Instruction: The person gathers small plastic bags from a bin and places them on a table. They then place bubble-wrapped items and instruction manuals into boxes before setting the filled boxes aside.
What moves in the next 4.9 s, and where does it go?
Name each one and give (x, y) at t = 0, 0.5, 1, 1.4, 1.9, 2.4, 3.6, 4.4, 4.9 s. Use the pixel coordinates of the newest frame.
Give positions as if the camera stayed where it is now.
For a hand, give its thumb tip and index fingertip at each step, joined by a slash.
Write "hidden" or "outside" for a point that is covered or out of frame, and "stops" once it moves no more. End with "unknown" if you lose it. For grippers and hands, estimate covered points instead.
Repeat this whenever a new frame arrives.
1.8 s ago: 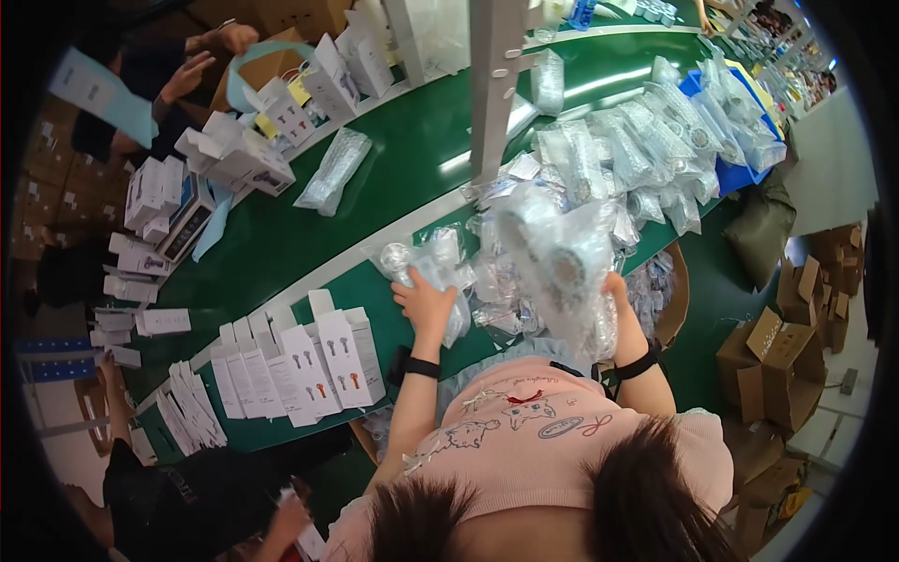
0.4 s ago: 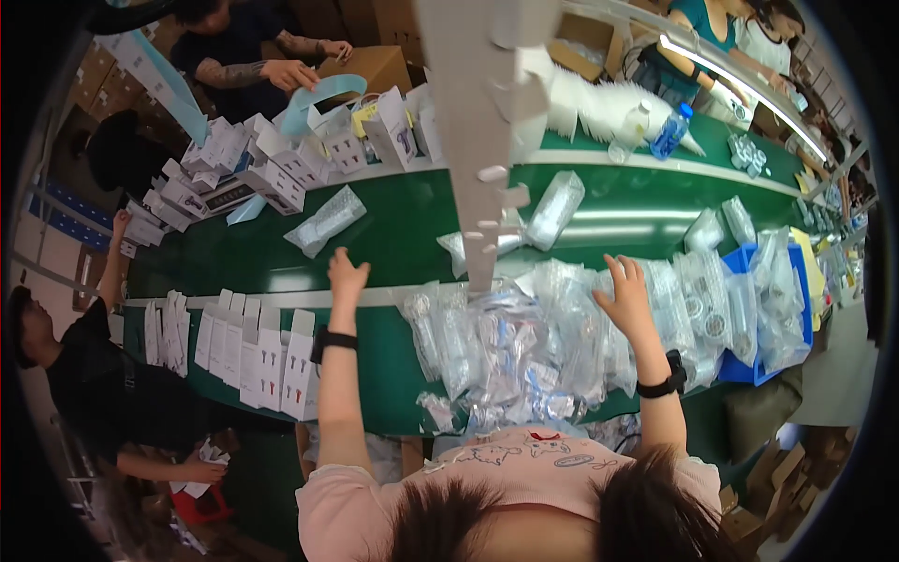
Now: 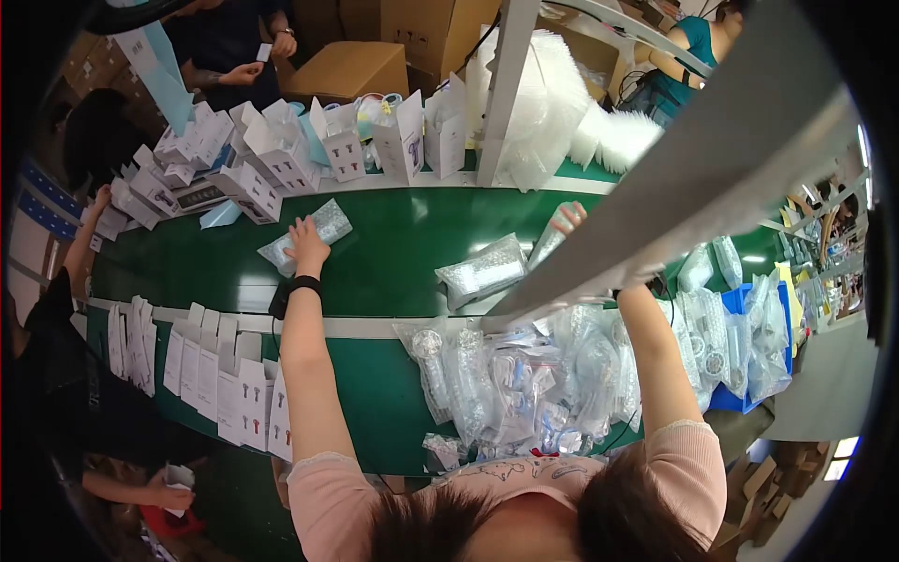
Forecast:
bubble-wrapped handheld fan: (306, 236) (319, 257) (341, 270) (342, 276) (516, 482) (775, 432) (737, 327) (796, 354) (739, 418)
bubble-wrapped handheld fan: (551, 239) (539, 248) (468, 287) (441, 299) (641, 293) (789, 363) (772, 342) hidden hidden
bubble-wrapped handheld fan: (480, 270) (480, 270) (430, 275) (420, 272) (631, 233) (782, 345) (760, 312) hidden hidden
bubble-wrapped handheld fan: (695, 268) (695, 268) (695, 268) (695, 268) (695, 268) (695, 268) (661, 235) (793, 312) (757, 309)
bubble-wrapped handheld fan: (728, 260) (728, 260) (728, 260) (728, 260) (728, 260) (728, 260) (675, 246) (799, 321) (768, 311)
left hand: (319, 247)/(309, 220) (330, 266)/(326, 249) (340, 286)/(334, 262) (333, 285)/(314, 260) (351, 401)/(341, 340) (605, 394)/(604, 371) (590, 357)/(579, 342) (641, 343)/(631, 326) (596, 404)/(591, 389)
right hand: (578, 242)/(565, 219) (550, 248)/(537, 236) (475, 278)/(461, 253) (441, 298)/(427, 276) (616, 325)/(634, 292) (780, 353)/(786, 359) (653, 247)/(667, 239) (792, 319)/(799, 320) (781, 311)/(791, 308)

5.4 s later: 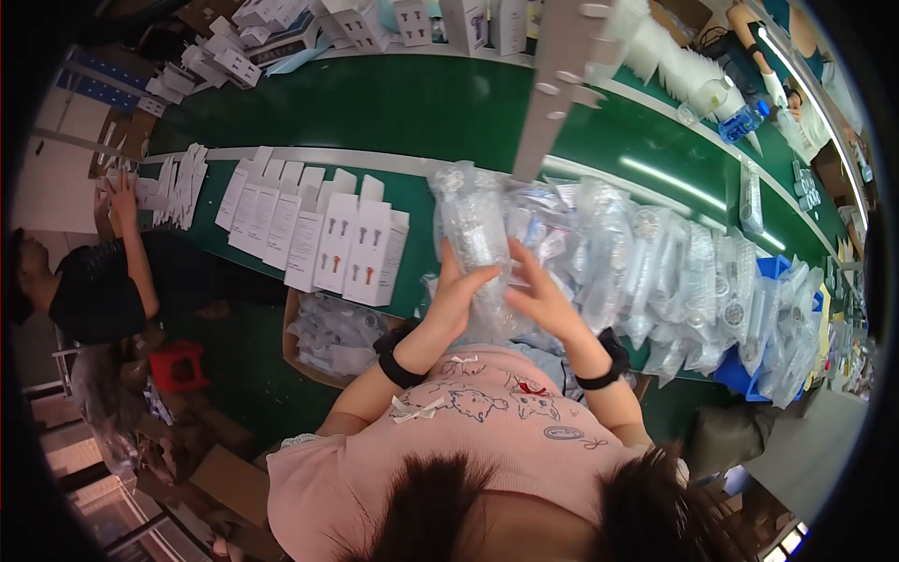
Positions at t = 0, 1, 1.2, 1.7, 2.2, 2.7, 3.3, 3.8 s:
bubble-wrapped handheld fan: (475, 239) (459, 193) (412, 178) (344, 183) (348, 227) (340, 224) (340, 217) (340, 204)
white product box: (382, 256) (394, 211) (383, 233) (368, 211) (369, 218) (352, 216) (351, 212) (356, 207)
small plastic bag with manual: (440, 298) (440, 298) (440, 298) (440, 298) (440, 298) (438, 290) (372, 223) (383, 232)
left hand: (490, 265)/(481, 230) (413, 257)/(399, 210) (414, 252)/(392, 206) (400, 240)/(358, 217) (403, 252)/(361, 224) (384, 238)/(361, 210) (367, 210)/(360, 210) (366, 211)/(361, 214)
right hand: (505, 291)/(510, 247) (498, 210)/(555, 182) (458, 184)/(517, 170) (399, 215)/(413, 182) (418, 266)/(405, 242) (449, 308)/(440, 283) (381, 243)/(371, 233) (398, 238)/(414, 187)

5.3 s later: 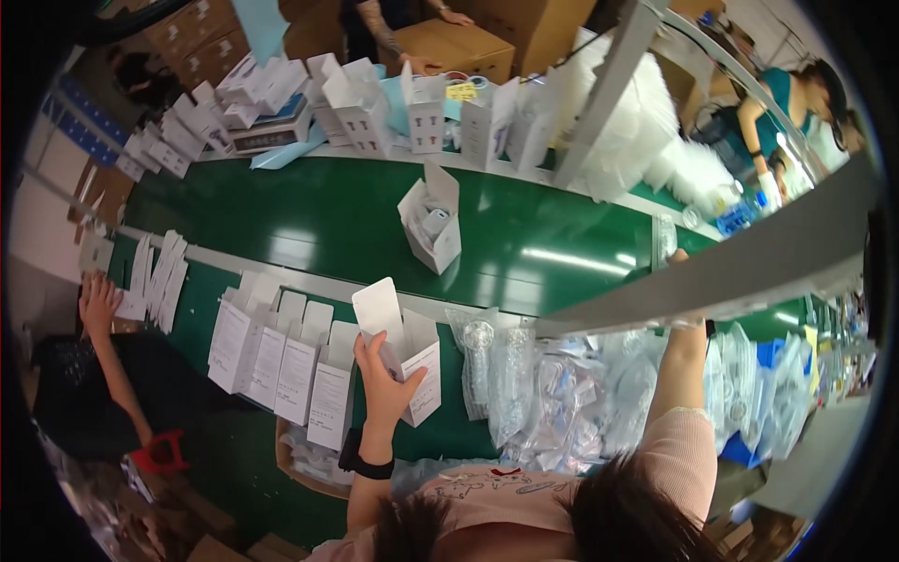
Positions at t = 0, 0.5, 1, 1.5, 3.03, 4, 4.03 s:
bubble-wrapped handheld fan: (664, 242) (637, 250) (577, 478) (398, 477) (389, 447) (397, 430) (395, 429)
white product box: (407, 358) (425, 349) (422, 399) (399, 423) (397, 431) (404, 420) (400, 421)
left hand: (419, 372)/(379, 332) (441, 377)/(417, 348) (448, 391)/(409, 365) (444, 416)/(404, 402) (395, 392)/(388, 390) (362, 388)/(339, 367) (359, 392)/(341, 367)
right hand: (655, 255)/(663, 254) (640, 244)/(664, 222) (629, 411)/(641, 364) (439, 414)/(442, 390) (431, 430)/(417, 426) (429, 430)/(433, 387) (424, 427)/(431, 380)

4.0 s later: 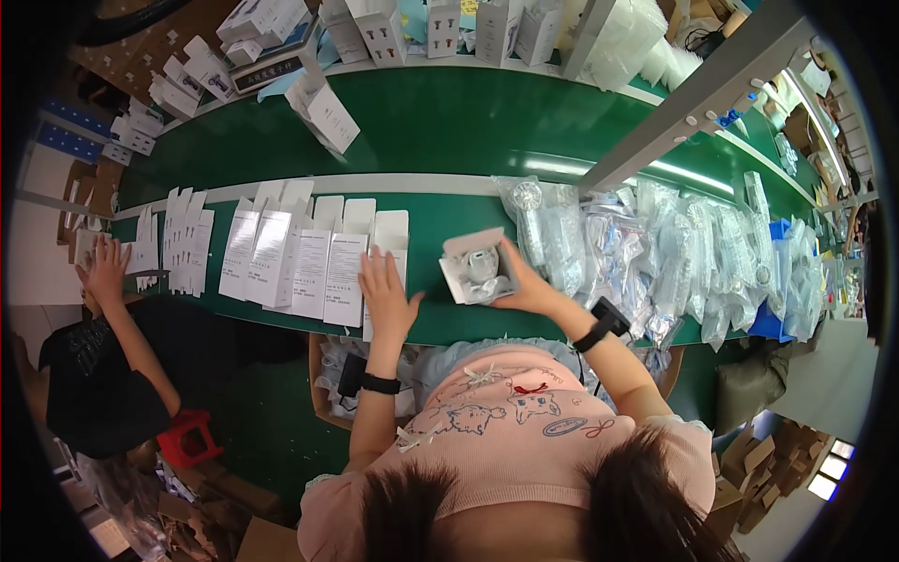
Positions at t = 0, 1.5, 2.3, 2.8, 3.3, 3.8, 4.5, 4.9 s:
bubble-wrapped handheld fan: (524, 215) (593, 220) (488, 243) (488, 248) (482, 243) (479, 243) (445, 140) (444, 135)
bubble-wrapped handheld fan: (480, 264) (396, 142) stops
white product box: (476, 268) (398, 152) stops
white product box: (389, 273) (475, 232) (487, 240) (487, 242) (483, 246) (483, 243) (447, 146) (446, 144)
white product box: (346, 274) (346, 274) (346, 274) (346, 274) (346, 274) (346, 274) (428, 299) (441, 293)
small plastic bag with manual: (486, 289) (397, 163) stops
small plastic bag with manual: hidden hidden (616, 212) (609, 216) (497, 253) (494, 260) (455, 155) (454, 153)
left hand: (410, 278)/(391, 250) (480, 265)/(447, 235) (487, 271)/(446, 253) (483, 270)/(464, 250) (462, 245)/(447, 241) (421, 242)/(396, 221) (438, 314)/(409, 274) (457, 290)/(439, 243)
right hand: (487, 297)/(490, 239) (621, 244)/(608, 204) (605, 228)/(613, 212) (603, 231)/(609, 208) (522, 256)/(517, 241) (495, 277)/(498, 222) (462, 189)/(473, 140) (544, 241)/(552, 199)

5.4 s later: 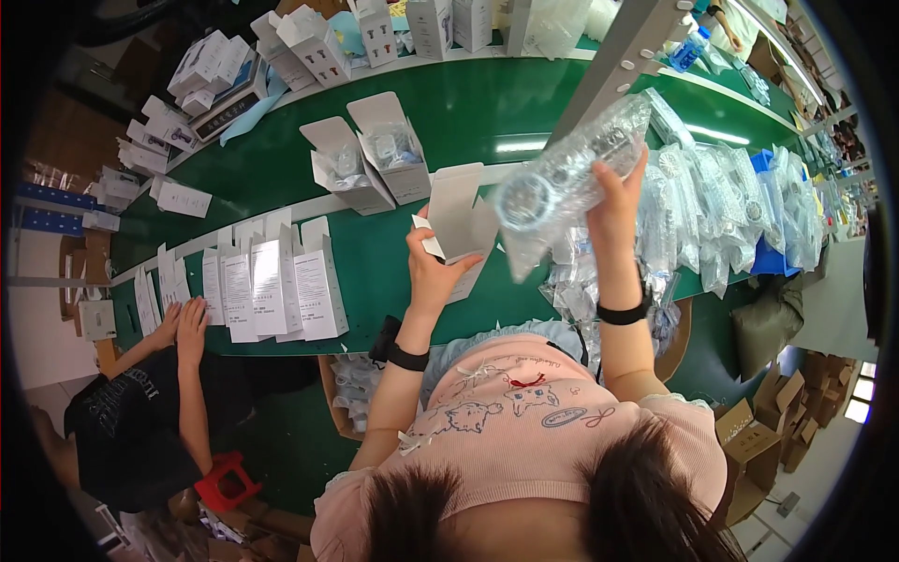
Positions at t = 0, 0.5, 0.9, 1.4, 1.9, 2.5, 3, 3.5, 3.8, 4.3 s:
bubble-wrapped handheld fan: (569, 183) (516, 195) (521, 181) (473, 237) (457, 224) (422, 238) (427, 237) (451, 144) (430, 145) (430, 145)
bubble-wrapped handheld fan: (666, 119) (666, 119) (666, 119) (666, 119) (666, 119) (666, 119) (666, 119) (666, 119) (666, 119) (557, 96)
white product box: (457, 236) (450, 225) (467, 226) (468, 235) (448, 225) (424, 240) (428, 240) (451, 149) (433, 147) (433, 147)
white product box: (319, 289) (319, 289) (319, 289) (319, 289) (319, 289) (319, 289) (318, 275) (394, 291) (400, 308) (470, 227)
small plastic bag with manual: hidden hidden hidden hidden (571, 178) (439, 254) (444, 259) (460, 166) (438, 162) (438, 162)
left hand: (481, 257)/(435, 231) (481, 250)/(430, 245) (501, 259)/(452, 242) (491, 264)/(445, 246) (466, 255)/(427, 235) (412, 244)/(404, 248) (340, 270)/(307, 253) (414, 324)/(381, 290) (407, 297)/(371, 270) (479, 273)/(450, 219)
right hand: (576, 169)/(600, 133) (482, 234)/(489, 185) (506, 220)/(514, 179) (504, 253)/(485, 230) (580, 196)/(585, 183) (462, 251)/(462, 245) (451, 270)/(445, 206) (462, 184)/(464, 131) (495, 214)/(486, 168) (562, 117)/(561, 93)

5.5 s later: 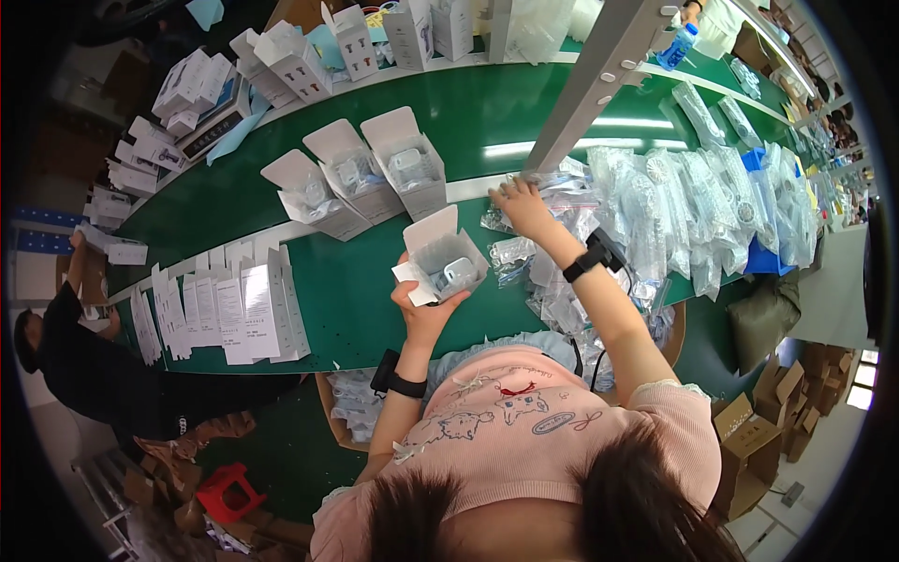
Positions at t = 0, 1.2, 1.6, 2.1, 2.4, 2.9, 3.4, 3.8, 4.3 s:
bubble-wrapped handheld fan: (351, 171) (351, 171) (351, 171) (351, 171) (351, 171) (327, 193) (330, 186) stops
bubble-wrapped handheld fan: (406, 164) (406, 164) (406, 164) (406, 164) (406, 164) (380, 188) (382, 178) stops
bubble-wrapped handheld fan: (312, 191) (312, 191) (312, 191) (312, 191) (312, 191) (291, 210) stops
bubble-wrapped handheld fan: (454, 275) hidden (438, 255) (462, 239) (508, 161) (434, 182) (434, 171) stops
white product box: (313, 198) (313, 198) (313, 198) (313, 198) (313, 198) (290, 217) (299, 218) stops
white product box: (354, 176) (354, 176) (354, 176) (354, 176) (354, 176) (326, 195) (332, 191) stops
white product box: (409, 167) (409, 167) (409, 167) (409, 167) (409, 167) (378, 190) (382, 182) stops
white product box: (442, 264) (445, 254) (442, 253) (463, 240) (508, 162) (434, 185) (434, 177) stops
white product box: (272, 309) (272, 309) (272, 309) (272, 309) (272, 309) (272, 309) (271, 305) (340, 338) (401, 338)
small plastic bag with manual: (320, 209) (320, 209) (320, 209) (320, 209) (320, 209) (297, 232) stops
small plastic bag with manual: (365, 184) (365, 184) (365, 184) (365, 184) (365, 184) (340, 205) stops
small plastic bag with manual: (416, 183) (416, 183) (416, 183) (416, 183) (416, 183) (389, 210) (390, 198) stops
small plastic bag with manual: (506, 214) (447, 262) (450, 270) (469, 260) (511, 181) (440, 205) (438, 191) stops
left hand: (468, 291)/(416, 281) (433, 260)/(430, 256) (432, 254)/(427, 253) (405, 248)/(396, 241) (298, 230)/(296, 222) (285, 237)/(286, 225) (266, 309)/(236, 294) (360, 358)/(312, 325) (406, 323)/(375, 291)
right hand: (510, 204)/(496, 191) (475, 267)/(468, 262) (465, 293)/(461, 271) (472, 278)/(474, 231) (500, 206)/(506, 174) (444, 225)/(448, 166) (512, 252)/(510, 221) (615, 192)/(618, 171) (635, 223)/(658, 185)

